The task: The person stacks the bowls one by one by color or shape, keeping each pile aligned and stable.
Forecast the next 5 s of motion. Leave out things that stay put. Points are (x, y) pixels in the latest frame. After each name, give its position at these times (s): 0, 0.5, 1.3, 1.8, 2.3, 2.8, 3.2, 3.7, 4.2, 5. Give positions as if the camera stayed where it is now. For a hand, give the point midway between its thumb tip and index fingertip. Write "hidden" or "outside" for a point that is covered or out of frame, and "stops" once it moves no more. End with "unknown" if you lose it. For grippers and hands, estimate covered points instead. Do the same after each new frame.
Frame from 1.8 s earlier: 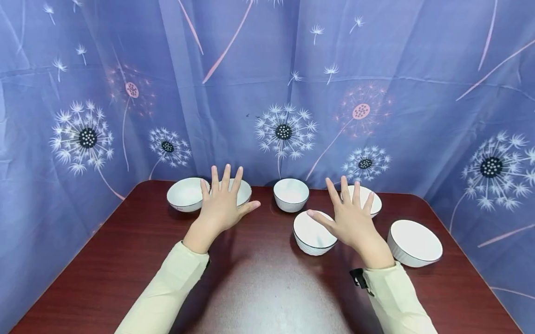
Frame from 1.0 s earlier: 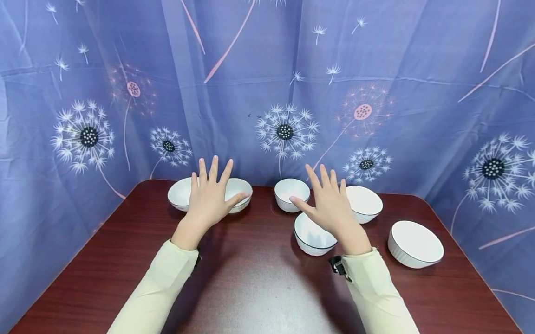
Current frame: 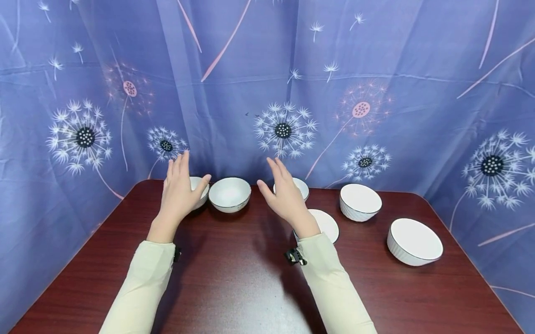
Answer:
pale green shallow bowl: (230, 195) (230, 195) (230, 195) (230, 194) (229, 193) (229, 194) (228, 196) (230, 195) (231, 199) (228, 208)
left hand: (200, 163) (173, 168) (166, 187) (171, 195) (175, 198) stops
right hand: (265, 170) (250, 174) (250, 189) (248, 193) (249, 194) (249, 196) (250, 196) (251, 196) (253, 198) (254, 206)

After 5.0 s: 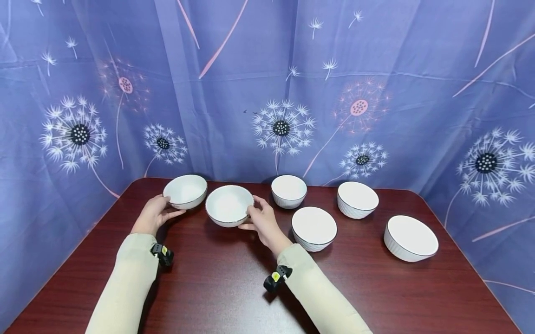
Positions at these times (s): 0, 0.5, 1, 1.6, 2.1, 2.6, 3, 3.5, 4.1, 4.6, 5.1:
pale green shallow bowl: (186, 192) (186, 192) (185, 191) (185, 191) (186, 192) (185, 192) (186, 190) (190, 187) (201, 182) (213, 184) (224, 193)
pale green shallow bowl: (230, 206) (233, 215) (236, 219) (235, 221) stops
left hand: (172, 196) (172, 196) (171, 196) (171, 195) (170, 196) (171, 197) (170, 194) (175, 190) (182, 183) (195, 184) (207, 190)
right hand: (253, 204) (257, 212) (259, 216) (258, 218) (258, 215) (252, 216) (249, 218) stops

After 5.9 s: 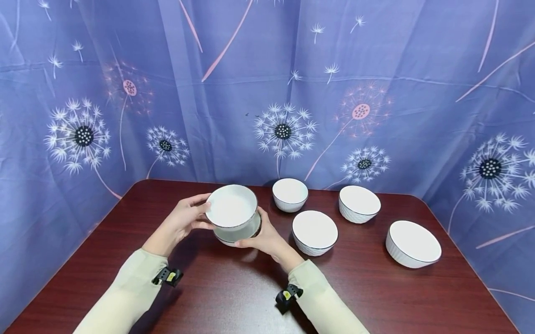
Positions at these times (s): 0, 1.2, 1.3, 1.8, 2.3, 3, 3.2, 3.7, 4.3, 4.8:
pale green shallow bowl: (232, 208) (237, 216) stops
left hand: (215, 200) (221, 204) (221, 204) (220, 205) (218, 207) (216, 208) (215, 206) (218, 204) (236, 193) (266, 189)
right hand: (250, 222) (249, 222) (249, 222) (250, 222) (250, 223) (252, 224) (253, 224) (261, 224) (289, 203) (326, 186)

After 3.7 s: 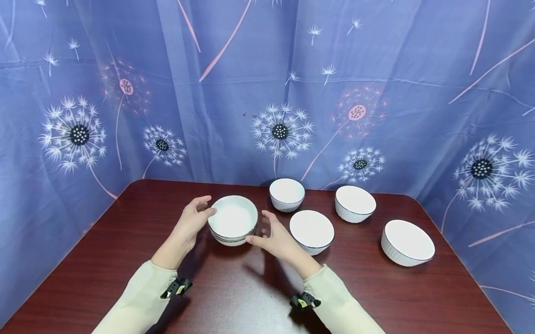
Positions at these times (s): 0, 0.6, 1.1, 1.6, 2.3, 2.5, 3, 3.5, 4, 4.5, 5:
left hand: (215, 203) (234, 193) (264, 189) (286, 203) (294, 220) (295, 223) (296, 226) stops
right hand: (258, 223) (287, 202) (322, 186) (361, 186) (376, 198) (375, 202) (375, 208) stops

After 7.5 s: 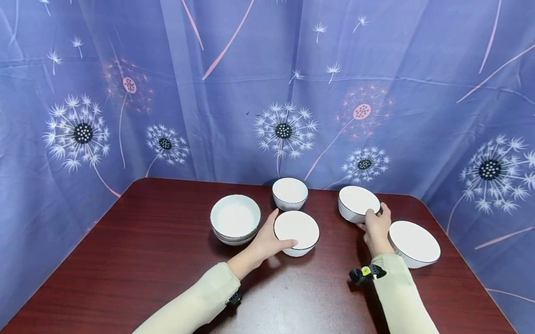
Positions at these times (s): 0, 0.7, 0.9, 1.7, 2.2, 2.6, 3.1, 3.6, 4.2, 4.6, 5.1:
white bowl with dark rim: (297, 233) (297, 234) (297, 234) (297, 233) (297, 234) (297, 233) (296, 235) (295, 238) (297, 248) stops
white bowl with dark rim: (359, 204) (358, 205) (357, 204) (350, 199) (340, 200) (330, 201) (318, 206) (308, 211) (300, 219) (297, 223) (296, 225)
right hand: (381, 208) (381, 209) (380, 208) (374, 203) (364, 200) (353, 201) (341, 203) (331, 207) (324, 212) (319, 215) (319, 217)

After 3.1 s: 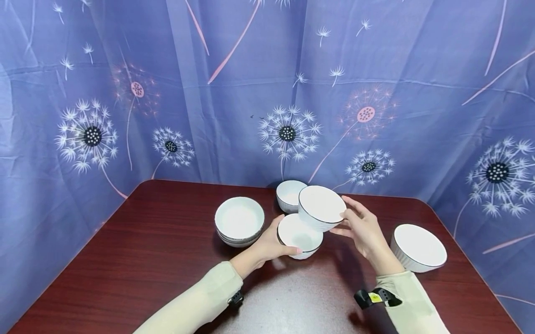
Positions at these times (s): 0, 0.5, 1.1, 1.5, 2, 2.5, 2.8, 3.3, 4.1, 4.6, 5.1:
white bowl with dark rim: (299, 238) (299, 240) (301, 250) stops
white bowl with dark rim: (322, 208) (312, 213) (304, 221) (300, 225) (299, 226) stops
right hand: (345, 205) (335, 209) (328, 214) (323, 218) (322, 219) (323, 219) (323, 221) (324, 223) (331, 211) (332, 198) (323, 190)

